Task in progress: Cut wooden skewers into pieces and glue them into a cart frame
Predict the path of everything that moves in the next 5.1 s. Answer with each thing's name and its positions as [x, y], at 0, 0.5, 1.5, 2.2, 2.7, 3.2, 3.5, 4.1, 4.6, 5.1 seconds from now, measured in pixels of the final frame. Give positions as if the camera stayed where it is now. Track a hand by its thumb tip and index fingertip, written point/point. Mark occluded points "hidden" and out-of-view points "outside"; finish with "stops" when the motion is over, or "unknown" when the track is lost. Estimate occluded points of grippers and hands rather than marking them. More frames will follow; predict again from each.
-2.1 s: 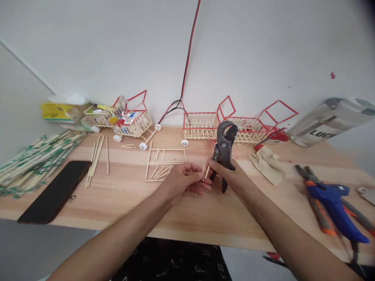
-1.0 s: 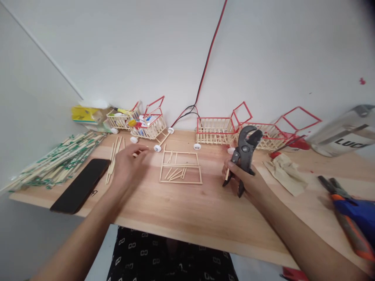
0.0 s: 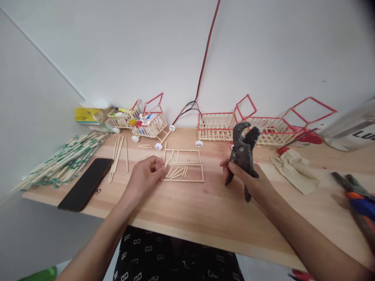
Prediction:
black hand cutter: [243, 155] [243, 156] [245, 155] [246, 154] [245, 154] [244, 156] [244, 155] [238, 160] [252, 154] [247, 155]
short wooden stick piece: [166, 164] [165, 166] [164, 171] stops
long wooden skewer: [127, 155] [127, 155] [127, 155] [127, 155] [127, 155] [126, 153] [128, 154] [209, 159] [231, 159] [227, 161]
left hand: [167, 169]/[164, 167] [165, 167]/[164, 170] [161, 170]/[167, 166] [163, 171]/[166, 167] [162, 170]/[166, 169] [126, 162]/[124, 166] [127, 165]/[121, 172] [195, 184]/[192, 187] [183, 175]/[183, 175] [178, 174]/[179, 177]
right hand: [228, 163]/[222, 165] [229, 164]/[223, 166] [230, 164]/[224, 165] [231, 164]/[224, 165] [230, 164]/[224, 164] [231, 165]/[224, 164] [230, 165]/[223, 165] [223, 172]/[219, 173] [229, 165]/[229, 171] [227, 165]/[227, 171]

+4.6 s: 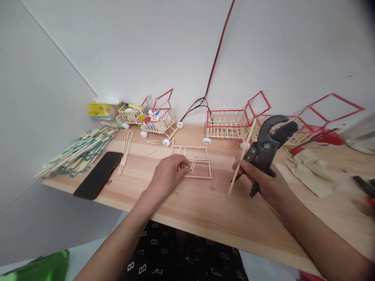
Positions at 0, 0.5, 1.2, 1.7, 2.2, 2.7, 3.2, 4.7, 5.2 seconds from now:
black hand cutter: [265, 151] [259, 152] [257, 151] [256, 151] [252, 153] [251, 154] [257, 151] [264, 154] [258, 183]
long wooden skewer: [242, 156] [238, 158] [240, 158] [239, 158] [238, 157] [237, 165] [243, 161] [235, 145] [239, 138]
short wooden stick piece: hidden hidden [230, 180] [231, 181] [229, 177] [228, 177] [234, 172] [226, 159] [227, 161]
left hand: [191, 170]/[191, 171] [186, 169]/[186, 172] [240, 174]/[229, 177] [240, 179]/[229, 178] [238, 176]/[234, 178] [237, 176]/[235, 178] [237, 183]/[233, 172] [232, 163]/[230, 167] [232, 167]/[230, 173]
right hand: [239, 162]/[239, 168] [237, 162]/[237, 169] [237, 160]/[236, 169] [237, 159]/[236, 169] [234, 162]/[234, 172] [233, 166]/[235, 174] [239, 160]/[238, 172] [253, 161]/[255, 179] [255, 183]/[251, 198]

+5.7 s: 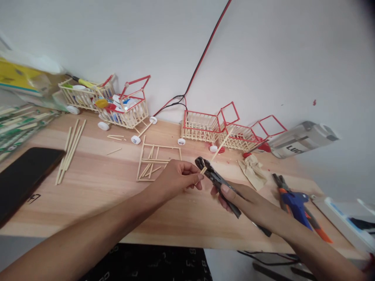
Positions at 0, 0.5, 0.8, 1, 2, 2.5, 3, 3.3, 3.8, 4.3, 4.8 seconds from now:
black hand cutter: [223, 187] [224, 189] [223, 189] [222, 189] [217, 191] [220, 191] [222, 190] [222, 190] [220, 190] [218, 192] [217, 193]
long wooden skewer: [217, 152] [218, 155] [217, 156] [217, 158] [217, 160] [217, 159] [219, 157] [218, 158] [217, 160] stops
left hand: [205, 176]/[203, 180] [201, 178]/[201, 183] [198, 180]/[200, 186] [198, 181]/[198, 189] [195, 182]/[194, 186] [202, 183]/[202, 187] [207, 182]/[204, 186] [208, 182]/[203, 186] [204, 183]/[203, 187] [200, 184]/[200, 188] [200, 187]/[200, 191]
right hand: [220, 186]/[215, 198] [220, 187]/[218, 202] [218, 189]/[223, 204] [217, 192]/[225, 206] [212, 193]/[220, 210] [217, 193]/[221, 210] [219, 194]/[223, 209] [219, 194]/[223, 209] [216, 196]/[223, 210] [214, 195]/[223, 211] [216, 196]/[223, 213]

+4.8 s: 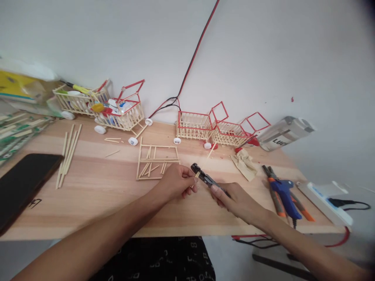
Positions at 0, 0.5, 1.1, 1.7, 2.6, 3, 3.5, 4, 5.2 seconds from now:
black hand cutter: [212, 185] [211, 192] [208, 190] [223, 205] [216, 219] [213, 226] [217, 229] [224, 156] [199, 147]
long wooden skewer: [209, 155] [204, 164] [197, 164] [209, 175] [209, 175] [214, 198] [218, 192] [204, 155] [185, 147]
left hand: [197, 180]/[197, 184] [192, 187]/[194, 192] [193, 187]/[193, 191] [198, 175]/[193, 177] [217, 189]/[209, 188] [206, 198]/[204, 198] [203, 195]/[202, 197] [203, 169]/[194, 171] [188, 151]/[187, 159]
right hand: [211, 187]/[219, 203] [208, 187]/[221, 210] [207, 190]/[222, 210] [230, 213]/[240, 230] unknown

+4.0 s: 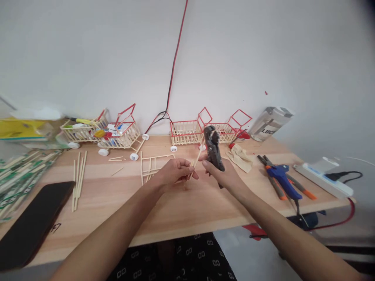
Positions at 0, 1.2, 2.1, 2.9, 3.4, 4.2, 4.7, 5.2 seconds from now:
black hand cutter: [214, 154] [193, 150] [184, 159] [205, 152] [212, 170] [208, 171] stops
long wooden skewer: [197, 156] [180, 153] hidden [183, 141] [190, 143] [195, 152] stops
short wooden stick piece: hidden [175, 154] hidden [176, 151] [181, 155] [185, 161] stops
left hand: [198, 169]/[192, 172] [182, 155]/[184, 162] [182, 159]/[182, 162] [183, 155]/[184, 161] [188, 160]/[188, 166] [194, 165]/[192, 171] stops
right hand: [203, 162]/[202, 164] [183, 160]/[182, 153] [180, 167]/[179, 157] [205, 152]/[199, 159] [210, 171]/[212, 183] [205, 170]/[209, 185] stops

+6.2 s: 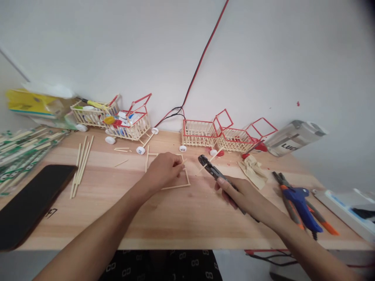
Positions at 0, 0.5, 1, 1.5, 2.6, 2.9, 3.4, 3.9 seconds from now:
black hand cutter: [220, 180] [217, 177] [210, 176] [200, 165] [201, 161] [209, 156] [208, 156] [204, 163]
long wooden skewer: [212, 158] [211, 157] [205, 157] [195, 148] [193, 149] [203, 142] [202, 143] [196, 151]
left hand: [186, 168]/[181, 177] [188, 166]/[177, 174] [197, 171]/[196, 178] [186, 161]/[186, 166] [178, 152]/[181, 159] [181, 174]/[176, 176] [177, 170]/[177, 173] [185, 159]/[180, 165]
right hand: [217, 179]/[220, 194] [216, 179]/[216, 191] [208, 180]/[215, 194] [197, 167]/[202, 181] [200, 164]/[203, 176] [208, 159]/[209, 172] [208, 159]/[208, 172] [205, 167]/[211, 181]

